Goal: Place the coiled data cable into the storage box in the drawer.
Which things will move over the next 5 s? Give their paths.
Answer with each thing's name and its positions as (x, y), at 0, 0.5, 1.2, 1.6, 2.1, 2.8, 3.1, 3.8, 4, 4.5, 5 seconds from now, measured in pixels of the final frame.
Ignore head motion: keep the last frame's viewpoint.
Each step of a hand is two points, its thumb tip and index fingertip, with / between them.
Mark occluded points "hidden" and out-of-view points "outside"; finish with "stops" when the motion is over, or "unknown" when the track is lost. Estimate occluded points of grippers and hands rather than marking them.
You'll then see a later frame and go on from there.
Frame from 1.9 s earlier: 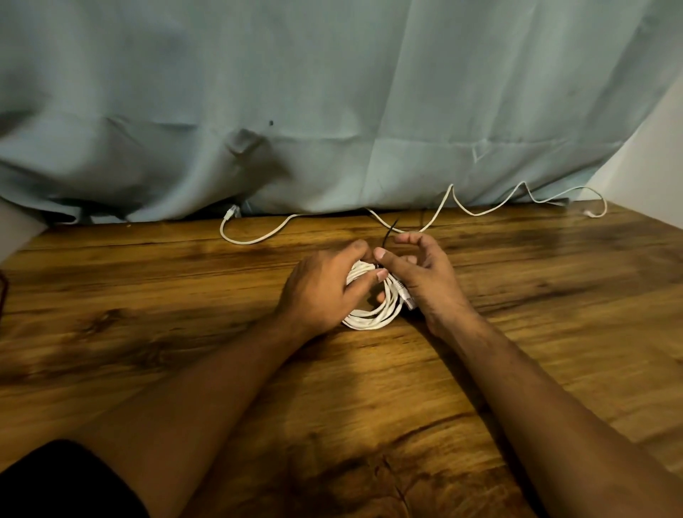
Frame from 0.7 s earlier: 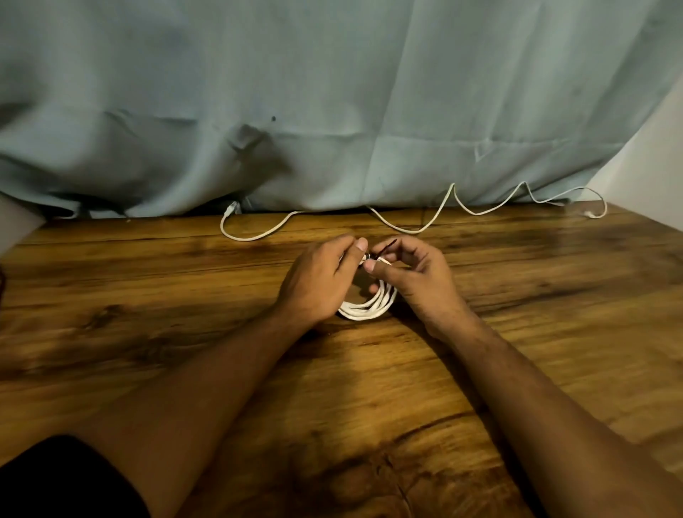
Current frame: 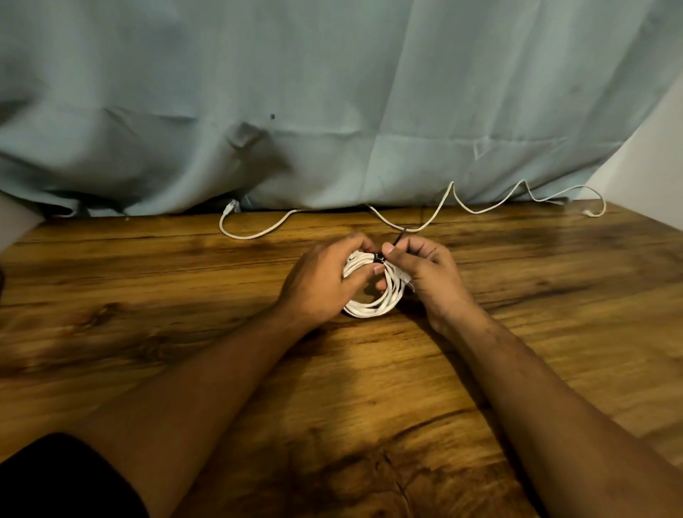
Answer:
coiled white data cable with black tie: (374, 285) (369, 282) (364, 278) (362, 277) (372, 278) (366, 257) stops
left hand: (379, 264)/(374, 253) (374, 260)/(364, 250) (372, 257)/(367, 245) (368, 254)/(360, 243) (378, 255)/(383, 244) (367, 251)/(375, 230) (365, 249)/(374, 229) (368, 255)/(377, 237) (367, 257)/(376, 237) (365, 259)/(373, 242) (368, 253)/(377, 240)
right hand: (384, 250)/(386, 265) (382, 248)/(381, 254) (387, 247)/(389, 244) (387, 242)/(390, 238) (397, 239)/(397, 232) (395, 244)/(398, 232) (395, 246)/(390, 240) (399, 252)/(385, 242) (396, 253)/(383, 243) (399, 256)/(387, 247) (401, 259)/(399, 250)

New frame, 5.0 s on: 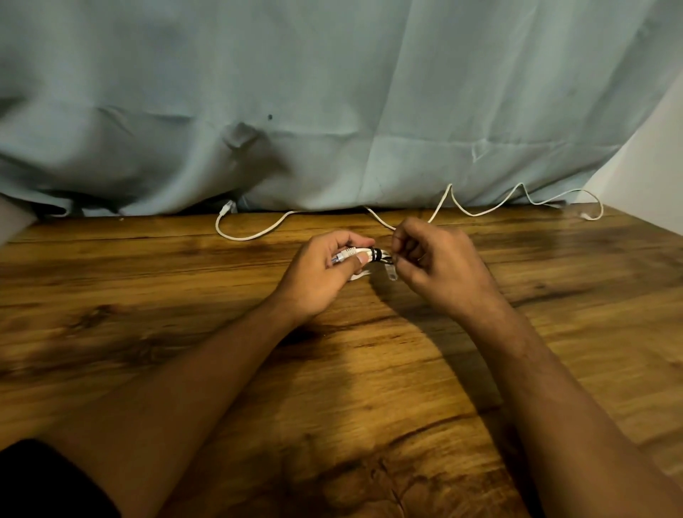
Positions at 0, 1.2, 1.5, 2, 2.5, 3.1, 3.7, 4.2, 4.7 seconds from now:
coiled white data cable with black tie: (362, 261) (359, 259) (358, 257) (352, 256) (351, 258) (354, 260) (351, 261) (351, 264) (354, 280)
left hand: (365, 255)/(374, 242) (365, 256)/(374, 241) (362, 255)/(370, 240) (357, 253)/(365, 236) (357, 254)/(365, 238) (356, 260)/(367, 241) (355, 254)/(361, 241) (359, 253)/(360, 249) (344, 235)/(347, 239)
right hand: (398, 261)/(396, 252) (383, 256)/(381, 249) (387, 256)/(384, 240) (379, 252)/(379, 243) (378, 252)/(382, 249) (384, 257)/(379, 248) (377, 256)/(375, 250) (374, 263)/(375, 252) (354, 274)/(354, 264)

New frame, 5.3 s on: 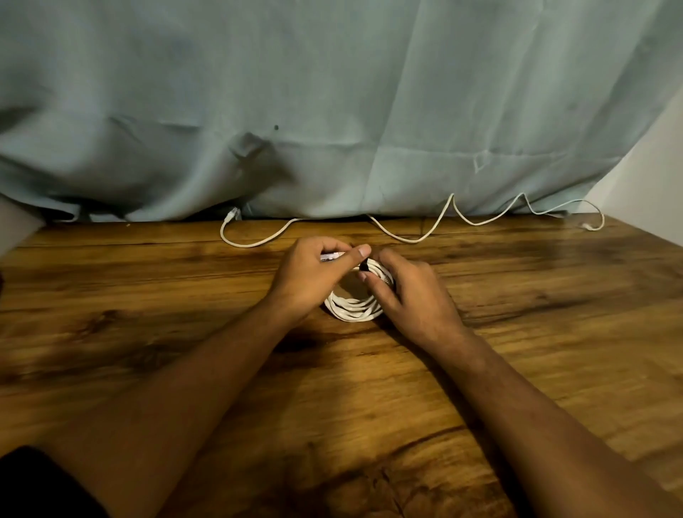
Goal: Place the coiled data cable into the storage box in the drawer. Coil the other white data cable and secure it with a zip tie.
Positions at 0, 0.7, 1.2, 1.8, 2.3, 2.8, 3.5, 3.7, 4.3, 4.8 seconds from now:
coiled white data cable with black tie: (357, 289) (346, 300) (355, 288) (377, 300) (566, 368) outside outside outside hidden hidden
left hand: (369, 246)/(364, 259) (345, 250)/(345, 262) (347, 251)/(351, 257) (366, 282)/(362, 273) (520, 341)/(535, 345) outside outside outside (560, 355)/(540, 339) (290, 280)/(288, 270)
right hand: (362, 270)/(366, 264) (348, 277)/(361, 270) (368, 270)/(370, 267) (394, 281)/(405, 284) (600, 350)/(586, 369) outside outside outside (572, 361)/(577, 364) (324, 289)/(336, 288)

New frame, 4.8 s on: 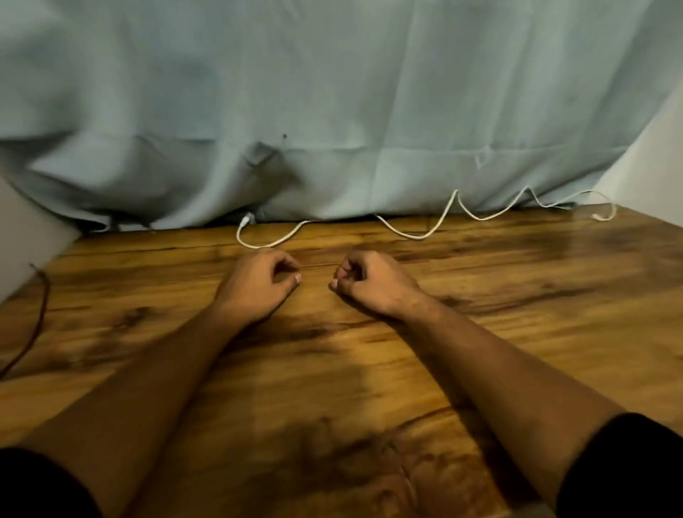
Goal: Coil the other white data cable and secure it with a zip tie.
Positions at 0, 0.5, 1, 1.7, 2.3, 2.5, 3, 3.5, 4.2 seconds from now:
long white data cable: (432, 231) (430, 231) (473, 274) (423, 243) (439, 251) (443, 250) (445, 250) (450, 261) (421, 262)
left hand: (300, 275)/(298, 267) (298, 264)/(305, 261) (319, 204)/(336, 219) (284, 210)/(302, 212) (317, 228)/(332, 261) (326, 248)/(336, 266) (329, 219)/(323, 235) (328, 199)/(317, 215) (296, 220)/(304, 236)
right hand: (331, 282)/(343, 282) (335, 272)/(331, 239) (361, 245)/(366, 254) (305, 299)/(313, 296) (325, 253)/(323, 241) (352, 238)/(340, 216) (366, 231)/(358, 213) (366, 224)/(375, 237) (315, 287)/(327, 281)

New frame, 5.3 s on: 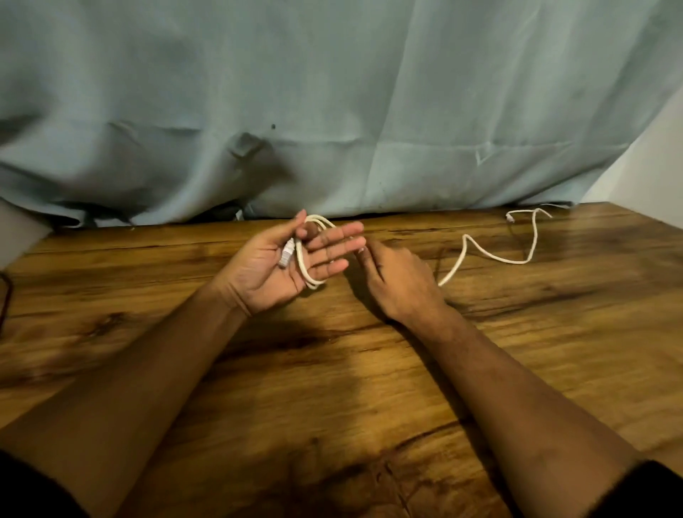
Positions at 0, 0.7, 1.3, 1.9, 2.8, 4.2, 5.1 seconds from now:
long white data cable: (318, 253) (287, 281) (310, 248) (309, 245) (295, 261) (307, 267) (310, 273)
left hand: (313, 211)/(307, 236) (284, 211)/(291, 226) (308, 233)/(305, 261) (306, 209)/(307, 230) (308, 244)/(312, 262) (305, 230)/(290, 249) (315, 237)/(298, 262)
right hand: (358, 246)/(358, 248) (299, 302)/(303, 298) (348, 242)/(349, 238) (342, 262)/(346, 215) (324, 268)/(320, 260) (324, 261)/(328, 274) (326, 267)/(324, 267)

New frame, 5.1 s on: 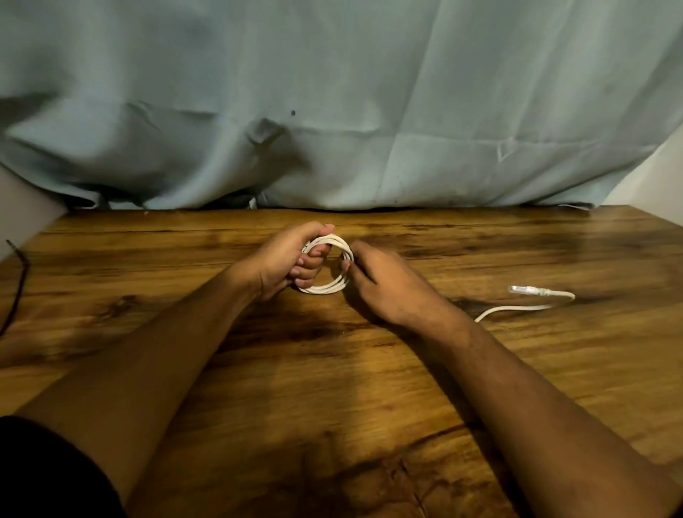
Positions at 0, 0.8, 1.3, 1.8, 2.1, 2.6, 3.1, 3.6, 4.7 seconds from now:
long white data cable: (324, 265) (327, 267) (326, 267) (334, 271) (313, 215) (277, 223) (312, 248) (351, 260) (312, 221)
left hand: (331, 228)/(314, 253) (335, 232)/(319, 253) (334, 231)/(330, 259) (343, 235)/(336, 257) (296, 180)/(295, 195) (259, 183)/(273, 193) (334, 226)/(332, 256) (358, 231)/(353, 254) (297, 182)/(329, 192)
right hand: (341, 259)/(338, 259) (342, 259)/(348, 258) (343, 254)/(349, 257) (349, 252)/(356, 256) (370, 247)/(369, 224) (310, 286)/(309, 279) (343, 257)/(338, 245) (380, 225)/(385, 224) (333, 263)/(326, 250)

